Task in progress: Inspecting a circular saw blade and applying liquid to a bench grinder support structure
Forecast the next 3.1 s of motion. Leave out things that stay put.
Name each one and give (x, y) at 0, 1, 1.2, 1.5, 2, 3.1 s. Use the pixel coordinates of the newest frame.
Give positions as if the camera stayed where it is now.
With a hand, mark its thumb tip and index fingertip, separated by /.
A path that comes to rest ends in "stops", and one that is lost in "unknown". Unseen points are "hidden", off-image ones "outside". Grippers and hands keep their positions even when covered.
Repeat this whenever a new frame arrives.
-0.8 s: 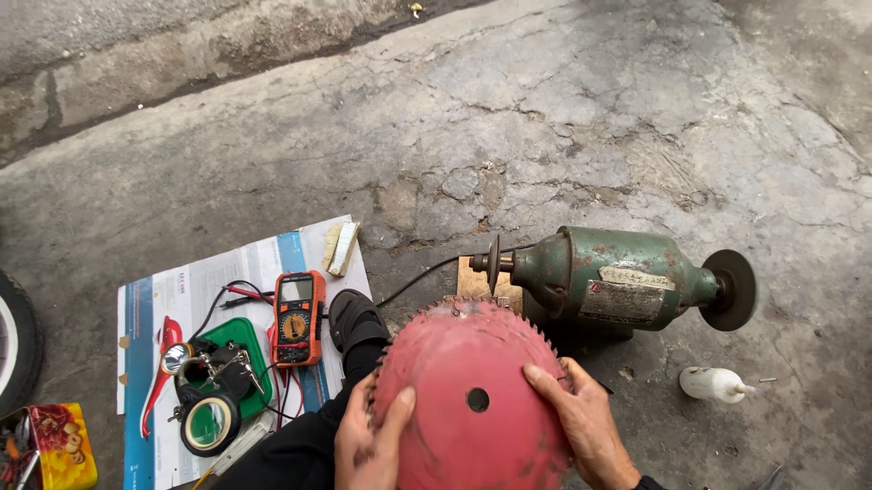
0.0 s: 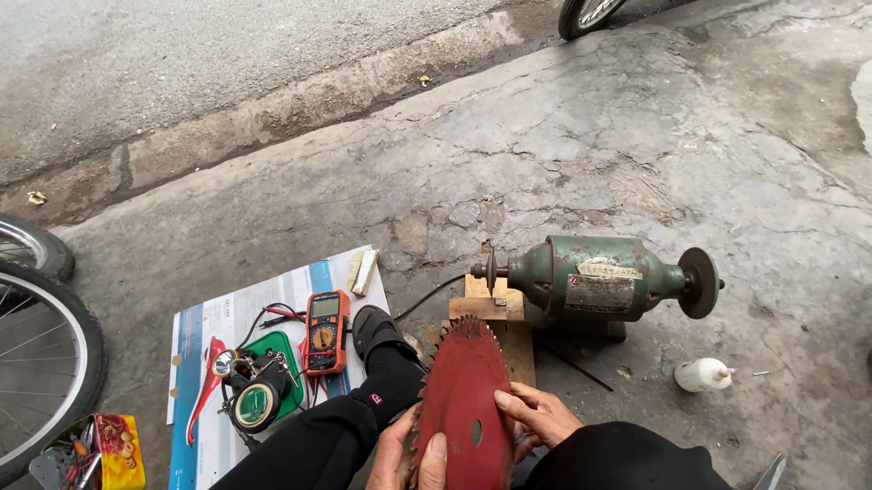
red circular saw blade: (466, 412) (473, 390) (473, 385) (480, 382) (478, 373) (475, 368)
left hand: (439, 434)/(421, 402) (430, 389)/(422, 372) (418, 373)/(412, 364) (413, 363)/(418, 364) (426, 348)/(421, 348) (427, 344)/(422, 342)
right hand: (496, 396)/(485, 388) (507, 371)/(500, 384) (513, 364)/(507, 365) (524, 352)/(521, 351) (520, 341)/(521, 346) (516, 334)/(519, 338)

